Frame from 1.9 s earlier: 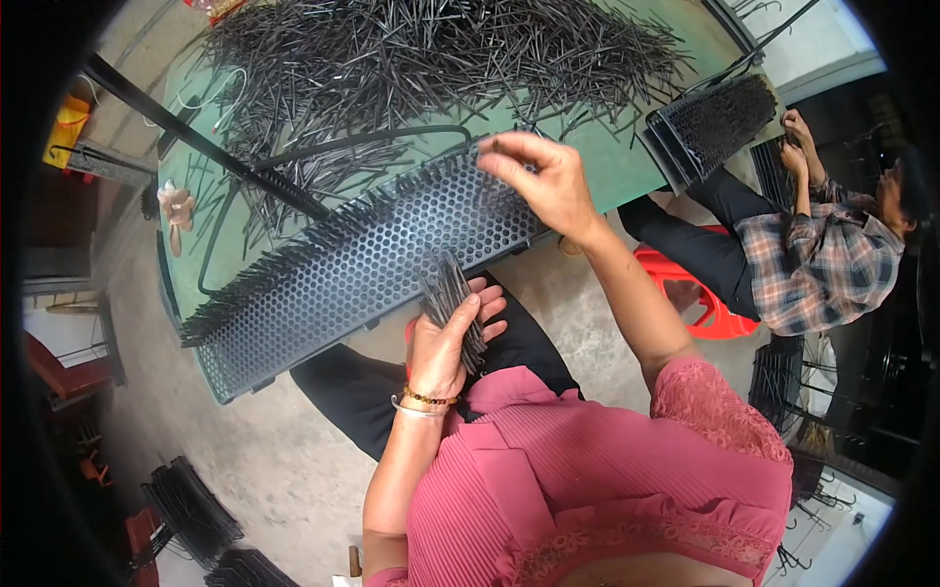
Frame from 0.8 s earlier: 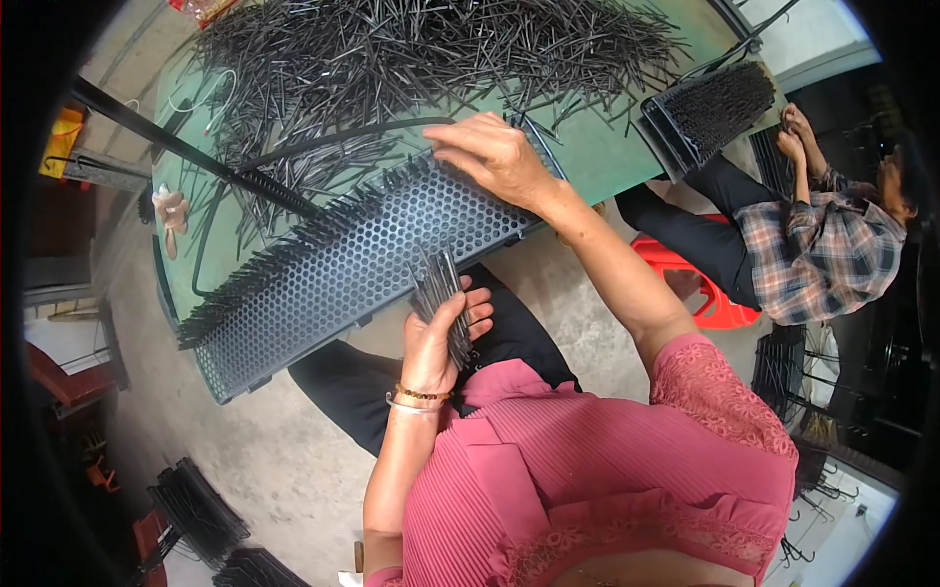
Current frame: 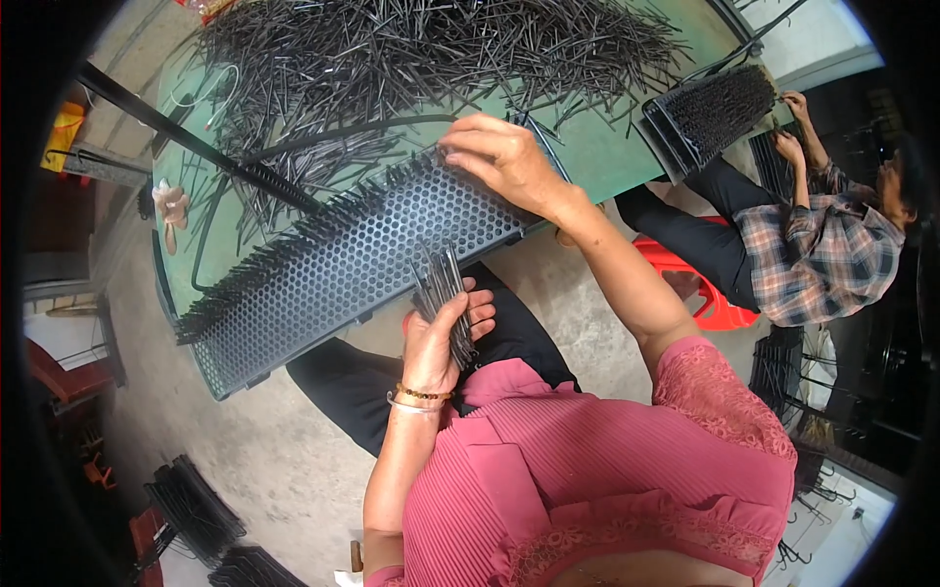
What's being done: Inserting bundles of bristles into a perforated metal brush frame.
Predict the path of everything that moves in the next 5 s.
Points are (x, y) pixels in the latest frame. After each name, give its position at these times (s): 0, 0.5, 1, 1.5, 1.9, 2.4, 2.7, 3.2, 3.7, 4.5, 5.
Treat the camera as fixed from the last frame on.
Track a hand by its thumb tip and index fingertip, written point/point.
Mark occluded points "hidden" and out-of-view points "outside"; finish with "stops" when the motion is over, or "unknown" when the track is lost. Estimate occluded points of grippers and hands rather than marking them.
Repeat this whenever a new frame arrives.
bundle of black bristles: (446, 302) (446, 301) (451, 306) (452, 308) (451, 303) (451, 300) (447, 297) (455, 291) (457, 296) stops
small pinch of black bristles: hidden hidden hidden hidden hidden hidden hidden (498, 188) (474, 140) hidden hidden
right hand: (453, 162)/(446, 144) (451, 146)/(440, 131) (456, 147)/(443, 136) (440, 166)/(434, 154) (445, 144)/(448, 135) (440, 156)/(446, 150) (459, 237)/(459, 223) (505, 152)/(498, 150) (474, 121)/(476, 111) (454, 149)/(453, 135) (470, 145)/(469, 133)

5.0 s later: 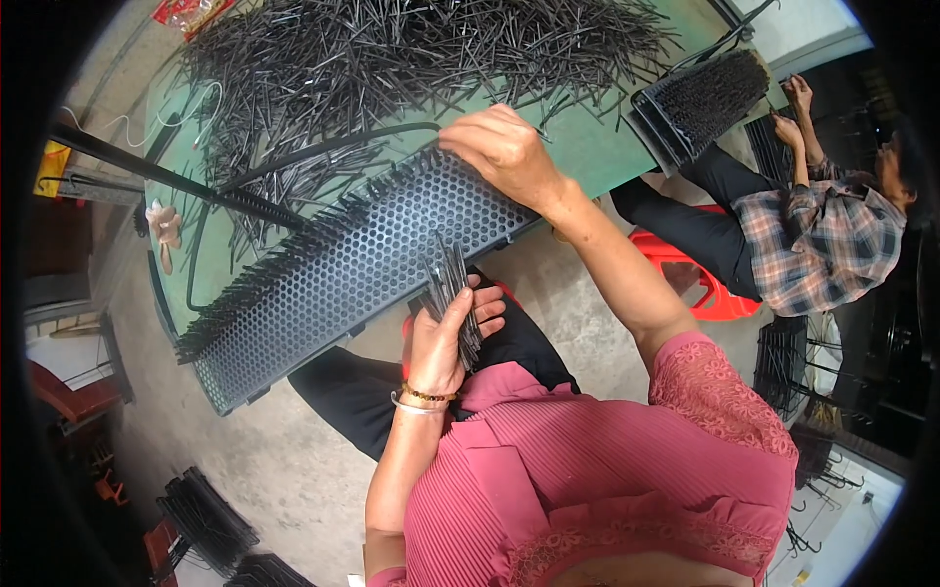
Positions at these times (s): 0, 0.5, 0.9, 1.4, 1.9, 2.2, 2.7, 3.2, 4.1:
right hand: (452, 148)/(449, 136) (450, 219)/(444, 210) (486, 140)/(486, 116) (469, 114)/(474, 97) (455, 137)/(461, 128) (463, 187)/(462, 176) (478, 172)/(469, 162) (482, 110)/(477, 97) (470, 140)/(466, 121)

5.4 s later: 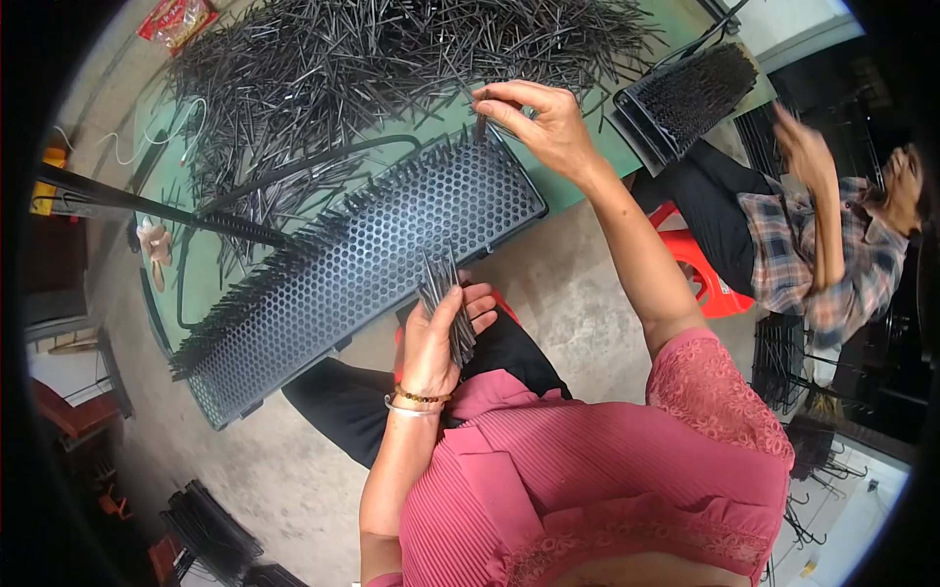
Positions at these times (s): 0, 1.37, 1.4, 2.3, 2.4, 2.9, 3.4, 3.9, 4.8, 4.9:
bundle of black bristles: (446, 305) (450, 310) (449, 311) (442, 305) (442, 302) (446, 305) (441, 305) (445, 299) (424, 310) (418, 315)
left hand: (454, 287)/(465, 277) (464, 297)/(471, 282) (464, 298)/(471, 282) (457, 292)/(462, 281) (454, 292)/(461, 281) (462, 296)/(465, 283) (457, 289)/(462, 275) (455, 288)/(465, 283) (440, 299)/(449, 285) (433, 305)/(439, 290)
right hand: (486, 108)/(481, 95) (471, 138)/(468, 122) (471, 138)/(468, 123) (474, 122)/(477, 113) (473, 122)/(476, 112) (476, 125)/(478, 110) (461, 237)/(452, 231) (499, 112)/(500, 86) (438, 273)/(442, 261) (430, 284)/(430, 277)

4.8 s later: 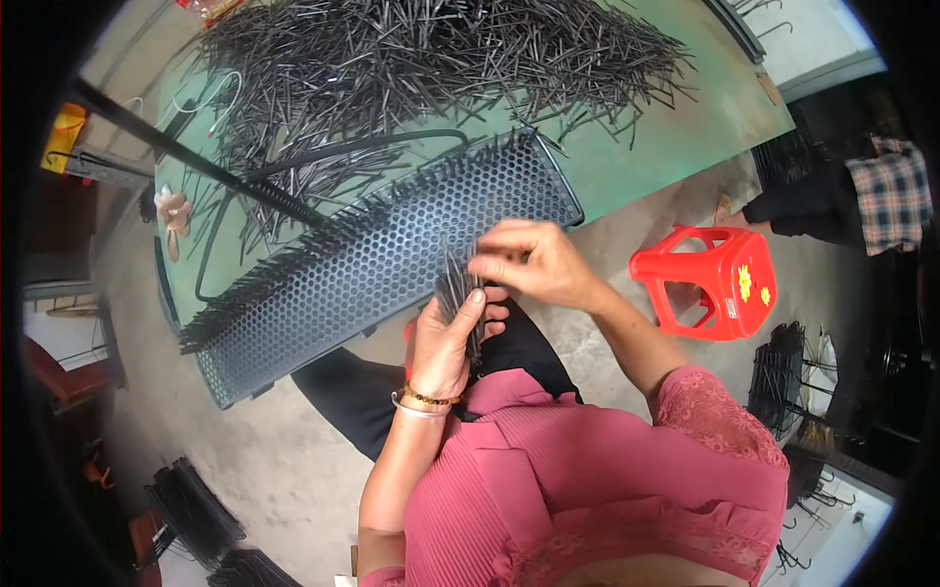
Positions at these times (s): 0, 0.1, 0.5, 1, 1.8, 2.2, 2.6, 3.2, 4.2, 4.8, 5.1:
bundle of black bristles: (460, 302) (453, 307) (437, 326) (430, 333) (439, 327) (437, 320) (440, 318) (439, 319) (439, 318) (447, 323) (440, 318)
small pinch of black bristles: hidden hidden (446, 234) (397, 192) hidden hidden hidden hidden hidden hidden hidden
left hand: (477, 293)/(485, 280) (470, 298)/(475, 284) (444, 308)/(457, 298) (438, 321)/(449, 308) (448, 317)/(457, 298) stops
right hand: (481, 267)/(482, 256) (470, 277)/(469, 271) (445, 208)/(442, 192) (408, 173)/(404, 160) (403, 185)/(400, 162) (402, 199)/(386, 177) (402, 200)/(380, 186) (425, 281)/(423, 273) (417, 176)/(411, 161) (412, 191)/(397, 175) (424, 241)/(422, 226)

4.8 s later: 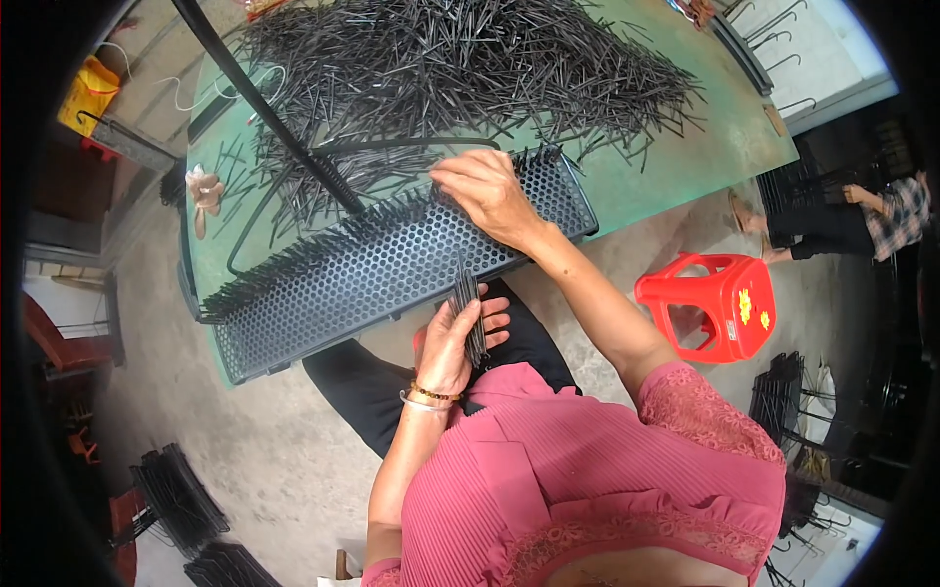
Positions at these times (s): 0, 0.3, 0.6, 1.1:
small pinch of black bristles: hidden hidden (478, 231) (484, 170)
right hand: (448, 191)/(437, 175) (457, 235)/(456, 222) (492, 187)/(480, 186) (487, 153)/(485, 140)

